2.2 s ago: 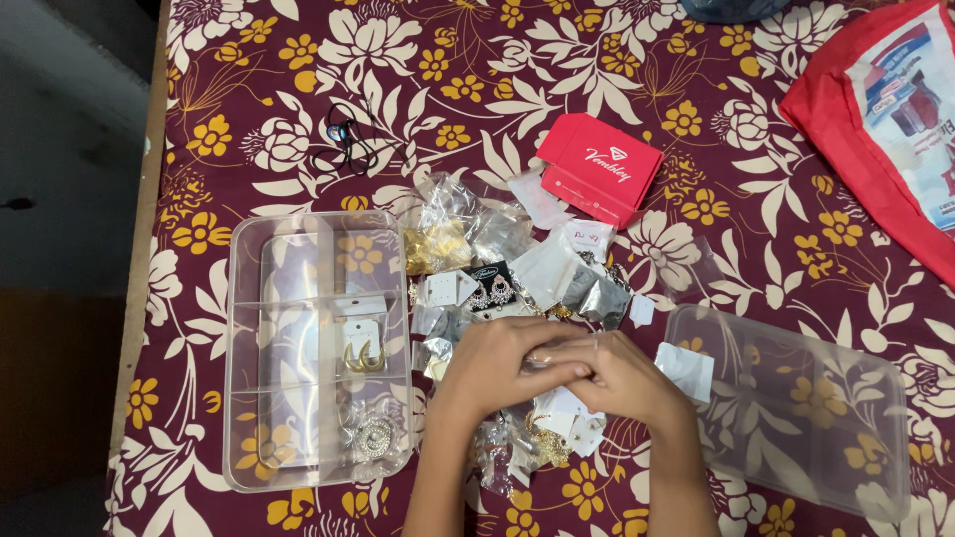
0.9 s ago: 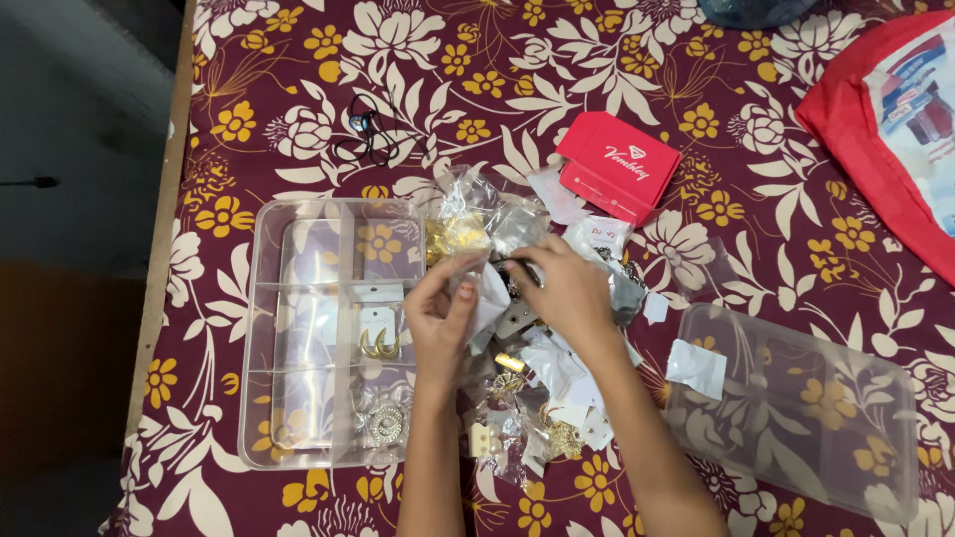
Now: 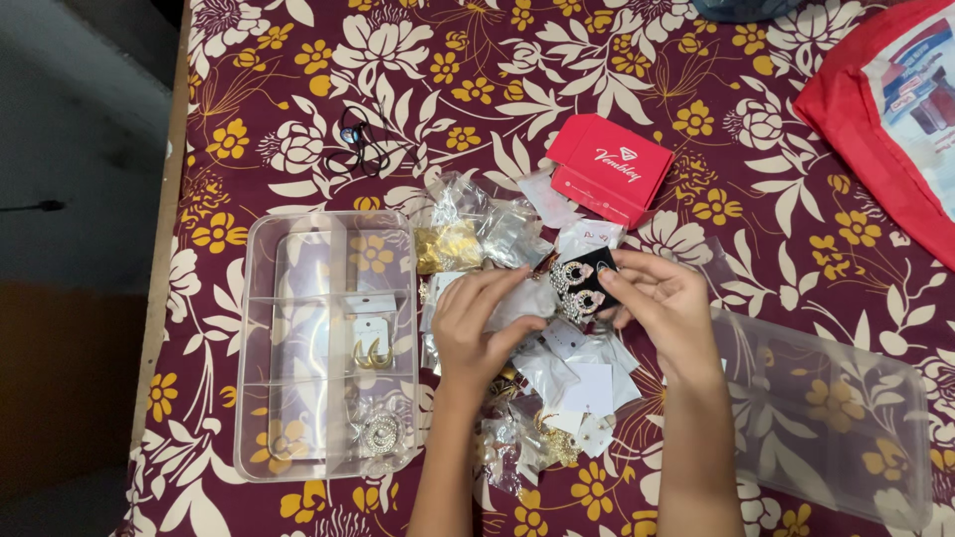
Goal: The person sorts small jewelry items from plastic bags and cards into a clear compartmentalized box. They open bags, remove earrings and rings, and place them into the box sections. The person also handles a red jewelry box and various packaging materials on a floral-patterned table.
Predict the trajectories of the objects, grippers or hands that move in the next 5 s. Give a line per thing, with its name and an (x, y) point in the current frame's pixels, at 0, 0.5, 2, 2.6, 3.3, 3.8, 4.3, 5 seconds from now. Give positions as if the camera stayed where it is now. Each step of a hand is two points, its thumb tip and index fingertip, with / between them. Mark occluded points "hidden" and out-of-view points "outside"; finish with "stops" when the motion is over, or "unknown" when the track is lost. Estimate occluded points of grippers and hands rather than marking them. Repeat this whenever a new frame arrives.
white translucent zip pouch: (522, 303) (521, 299) (540, 348) (531, 323) (535, 305) (536, 345) (544, 354) (543, 353)
black card with silver earrings: (580, 283) (572, 288) (552, 298) (555, 283) (577, 275) (558, 295) (560, 303) (561, 305)
left hand: (552, 323)/(520, 268) (560, 333)/(521, 256) (523, 298)/(574, 340) (543, 328)/(547, 306) (523, 297)/(526, 285) (523, 309)/(538, 287) (536, 313)/(524, 299) (536, 313)/(528, 300)
right hand: (606, 276)/(606, 255) (591, 292)/(595, 270) (566, 302)/(570, 283) (571, 299)/(581, 288) (577, 291)/(579, 277) (558, 306)/(555, 294) (558, 306)/(556, 296) (568, 311)/(562, 289)

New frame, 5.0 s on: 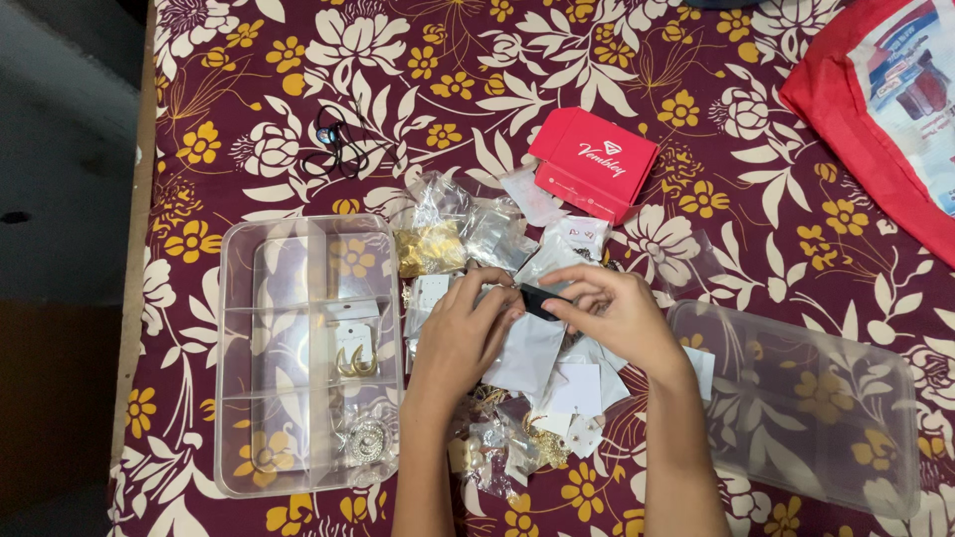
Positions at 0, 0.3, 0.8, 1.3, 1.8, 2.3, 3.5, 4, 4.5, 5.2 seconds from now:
white translucent zip pouch: (527, 352) (520, 353) (522, 353) (524, 295) (517, 273) (516, 277) (543, 263) (523, 281) (525, 305) (428, 304)
black card with silver earrings: (543, 303) (543, 311) hidden hidden hidden hidden (534, 288) (518, 302) (504, 329) hidden
left hand: (519, 312)/(510, 299) (517, 311)/(510, 297) (521, 312)/(515, 299) (505, 291)/(484, 260) (490, 273)/(504, 270) (503, 282)/(518, 270) (506, 316)/(519, 260) (503, 285)/(508, 272) (501, 285)/(519, 271) (395, 280)/(455, 254)
right hand: (552, 308)/(545, 286) (554, 309)/(543, 298) (551, 324)/(543, 311) (571, 294)/(560, 282) (573, 276)/(560, 260) (540, 288)/(538, 273) (572, 262)/(567, 249) (565, 268)/(554, 243) (559, 303)/(551, 290) (627, 279)/(632, 266)

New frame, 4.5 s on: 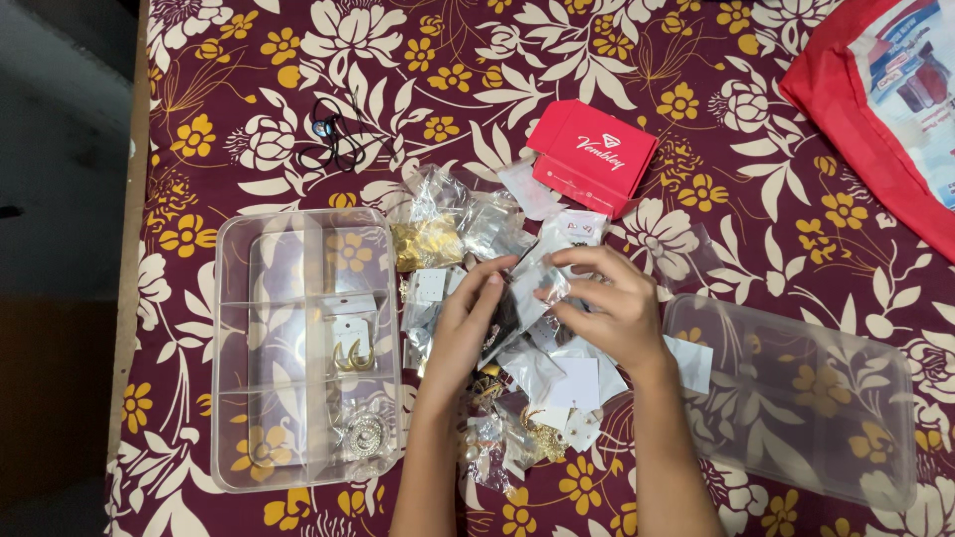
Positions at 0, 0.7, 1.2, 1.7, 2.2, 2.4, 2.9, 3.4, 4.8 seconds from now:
white translucent zip pouch: (519, 298) (421, 298) (428, 302) (422, 301) (423, 301) (404, 302) (382, 310) (401, 305) (406, 299)
clear plastic bag with white backing: (550, 269) (550, 269) (549, 268) (566, 338) (557, 346) (552, 347) (600, 338) (604, 334) hidden
left hand: (496, 278)/(513, 264) (388, 273)/(449, 247) (398, 269)/(453, 264) (391, 270)/(445, 263) (389, 270)/(445, 264) (368, 274)/(428, 261) (321, 299)/(379, 248) (346, 291)/(402, 232) (354, 280)/(415, 232)
right hand: (554, 296)/(545, 283) (622, 272)/(627, 259) (586, 277)/(569, 246) (617, 308)/(590, 315) (538, 327)/(533, 281) (527, 348)/(533, 330) (568, 326)/(574, 319) (585, 284)/(581, 273) (529, 400)/(515, 340)

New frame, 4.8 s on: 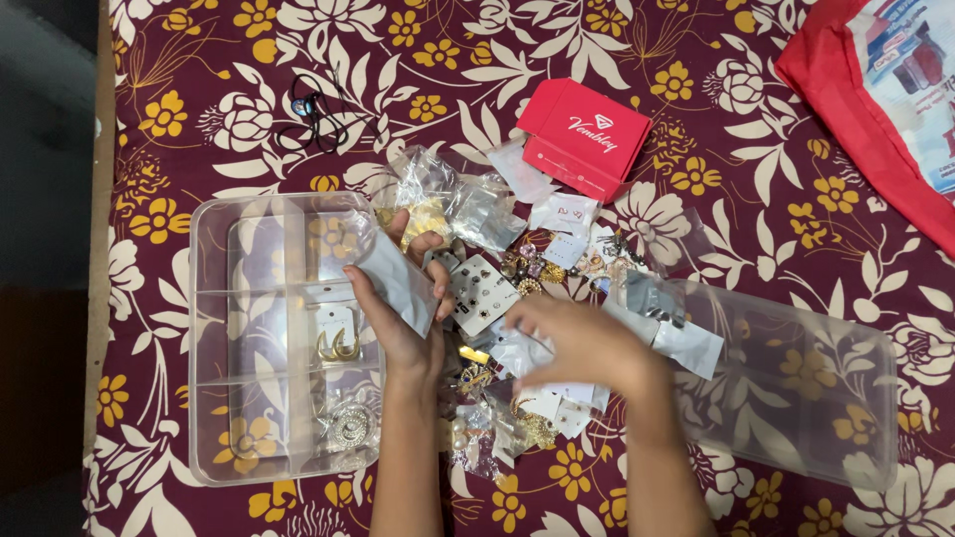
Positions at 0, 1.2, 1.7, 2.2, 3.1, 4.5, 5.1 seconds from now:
white translucent zip pouch: (395, 285) (391, 281) (395, 283) (395, 282) (393, 280) (376, 296) (382, 293)
white card with many stud earrings: (480, 292) (480, 292) (480, 292) (480, 292) (480, 292) (519, 270) (539, 265)
white card with green and yellow studs: hidden (505, 338) (507, 344) (575, 295) (590, 229) hidden hidden
left hand: (341, 265)/(405, 216) (341, 265)/(404, 215) (340, 269)/(406, 219) (342, 265)/(407, 216) (341, 265)/(404, 216) (318, 281)/(385, 218) (322, 280)/(390, 219)
right hand: (521, 386)/(507, 326) (582, 247)/(588, 196) (521, 350)/(512, 339) (586, 305)/(607, 295) (594, 251)/(583, 226) (554, 257)/(536, 253) (602, 242)/(582, 237)

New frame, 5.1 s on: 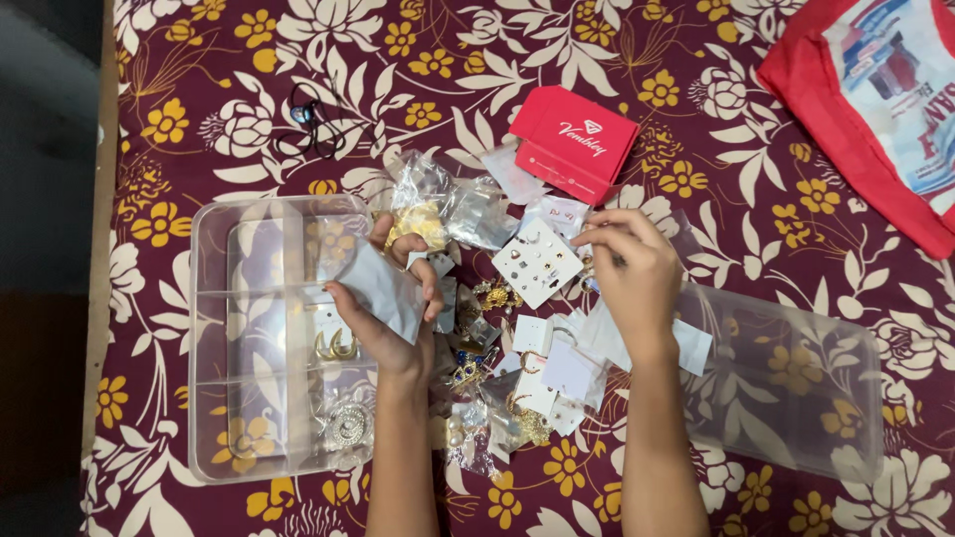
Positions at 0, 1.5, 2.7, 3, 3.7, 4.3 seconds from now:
white translucent zip pouch: (382, 291) (366, 297) (536, 242) (547, 241) (541, 265) (528, 266)
white card with many stud earrings: (537, 264) (501, 281) stops
left hand: (323, 278)/(390, 219) (296, 294)/(374, 228) (527, 266)/(520, 243) (543, 274)/(526, 250) (517, 273)/(515, 252) (534, 286)/(521, 247)
right hand: (600, 241)/(580, 237) (523, 298)/(515, 293) (547, 262)/(556, 243) (565, 255)/(586, 241) (565, 259)/(568, 250) (560, 264)/(565, 258)

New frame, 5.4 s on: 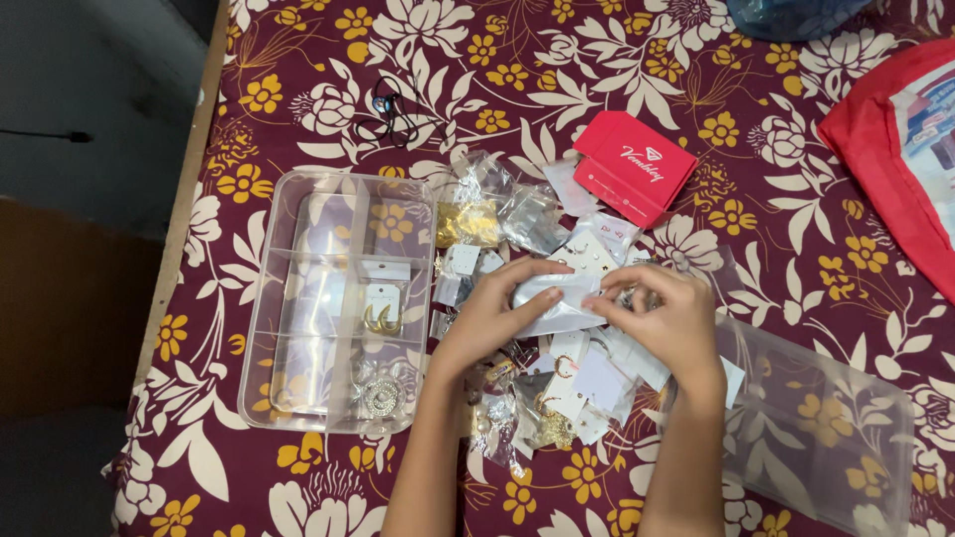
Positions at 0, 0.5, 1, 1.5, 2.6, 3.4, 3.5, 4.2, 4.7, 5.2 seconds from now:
white translucent zip pouch: (558, 301) (543, 304) (544, 305) (544, 311) (599, 250) (616, 245) (617, 247) (552, 237) (555, 234) (574, 233)
ornate silver ring: hidden hidden hidden hidden hidden hidden hidden (453, 250) (455, 247) (414, 245)
left hand: (561, 295)/(566, 273) (546, 284)/(561, 265) (548, 283)/(569, 270) (538, 275)/(559, 251) (521, 307)/(511, 279) (436, 271)/(440, 278) (435, 272)/(439, 281) (434, 241)/(447, 232) (438, 244)/(447, 227) (397, 241)/(406, 237)
right hand: (593, 302)/(608, 288) (625, 338)/(578, 308) (570, 326)/(569, 296) (583, 325)/(552, 306) (607, 258)/(605, 252) (611, 255)/(615, 245) (610, 255)/(616, 244) (572, 260)/(566, 238) (555, 283)/(562, 245) (581, 268)/(597, 268)

